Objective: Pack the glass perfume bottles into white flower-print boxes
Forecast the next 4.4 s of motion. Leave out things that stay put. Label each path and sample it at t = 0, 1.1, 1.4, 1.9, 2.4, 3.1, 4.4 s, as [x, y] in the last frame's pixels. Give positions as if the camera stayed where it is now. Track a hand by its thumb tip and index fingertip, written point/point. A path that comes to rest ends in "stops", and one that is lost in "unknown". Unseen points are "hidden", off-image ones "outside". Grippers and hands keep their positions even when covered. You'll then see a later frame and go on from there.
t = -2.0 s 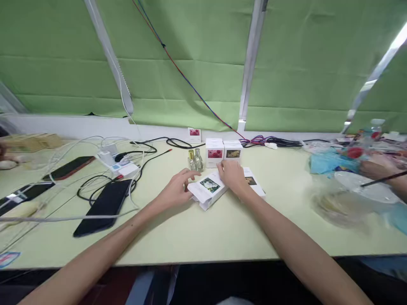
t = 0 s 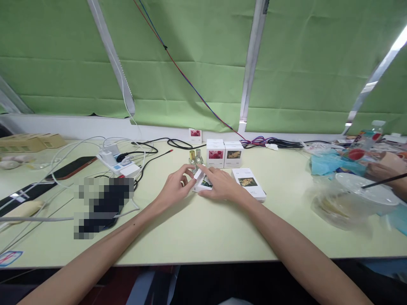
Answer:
white box with green and white flower print: [206, 182] [210, 179] [210, 175] [210, 179] [206, 184] [207, 193] [208, 192]
glass perfume bottle with silver cap: [199, 160] [199, 160] [199, 160] [199, 162] [199, 162] [194, 167] [189, 177]
left hand: [196, 179]/[197, 170] [199, 182]/[203, 176] [212, 195]/[213, 196] [201, 154]/[201, 153] [203, 154]/[202, 156] [199, 162]/[199, 163] [191, 166]/[194, 164]
right hand: [200, 192]/[198, 164] [205, 185]/[208, 166] [211, 188]/[210, 165] [205, 184]/[210, 165] [200, 191]/[200, 172] [201, 207]/[194, 182] [203, 204]/[195, 180]

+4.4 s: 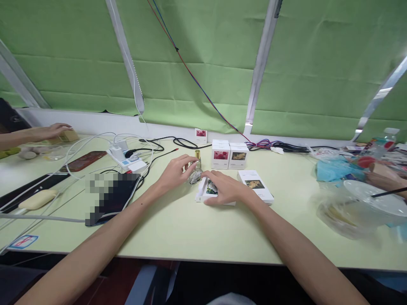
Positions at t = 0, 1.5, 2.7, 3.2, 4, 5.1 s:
white box with green and white flower print: [212, 191] [213, 188] [212, 188] [213, 187] [211, 183] [212, 181]
left hand: [196, 164]/[199, 163] [197, 177]/[193, 168] [198, 177]/[191, 172] [198, 173]/[190, 165] [203, 170]/[194, 166] [206, 171]/[195, 171]
right hand: [206, 202]/[200, 179] [206, 199]/[202, 176] [206, 198]/[202, 176] [207, 195]/[204, 172] [204, 191]/[203, 165] [205, 189]/[203, 164]

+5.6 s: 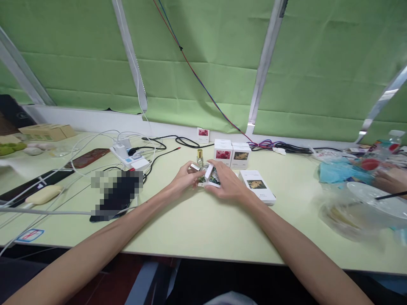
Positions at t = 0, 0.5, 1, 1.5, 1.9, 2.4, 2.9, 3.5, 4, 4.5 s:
left hand: [210, 170]/[199, 170] [210, 170]/[200, 170] [207, 167]/[200, 164] [202, 162]/[201, 167] [199, 161]/[201, 167] [200, 163]/[204, 168] [204, 163]/[199, 167] [206, 164]/[195, 169] [207, 165]/[195, 171] [208, 166]/[196, 171]

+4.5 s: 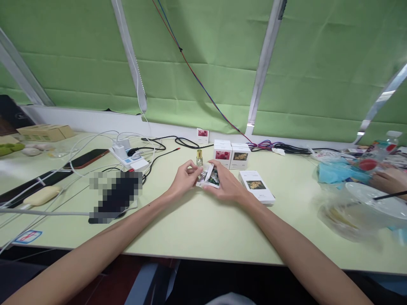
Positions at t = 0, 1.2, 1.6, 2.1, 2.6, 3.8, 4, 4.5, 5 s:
left hand: [208, 166]/[196, 172] [210, 173]/[200, 175] [210, 173]/[202, 177] [210, 175]/[204, 178] [209, 176]/[207, 179] [200, 170]/[207, 167] [202, 167]/[207, 167] [205, 164]/[207, 166] [209, 169]/[210, 166]
right hand: [205, 188]/[207, 163] [204, 187]/[206, 163] [205, 187]/[207, 162] [205, 187]/[207, 163] [205, 187]/[208, 162] [207, 177]/[215, 154] [208, 177]/[216, 154] [205, 179]/[215, 154] [206, 182]/[215, 157]

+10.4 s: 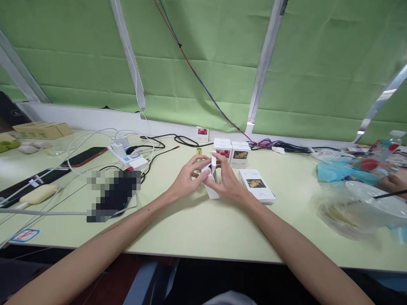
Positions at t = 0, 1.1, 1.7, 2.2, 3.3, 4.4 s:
left hand: [211, 170]/[215, 162] [211, 171]/[210, 159] [205, 167]/[209, 166] [205, 166]/[206, 165] [212, 173]/[212, 153] [212, 175]/[215, 163]

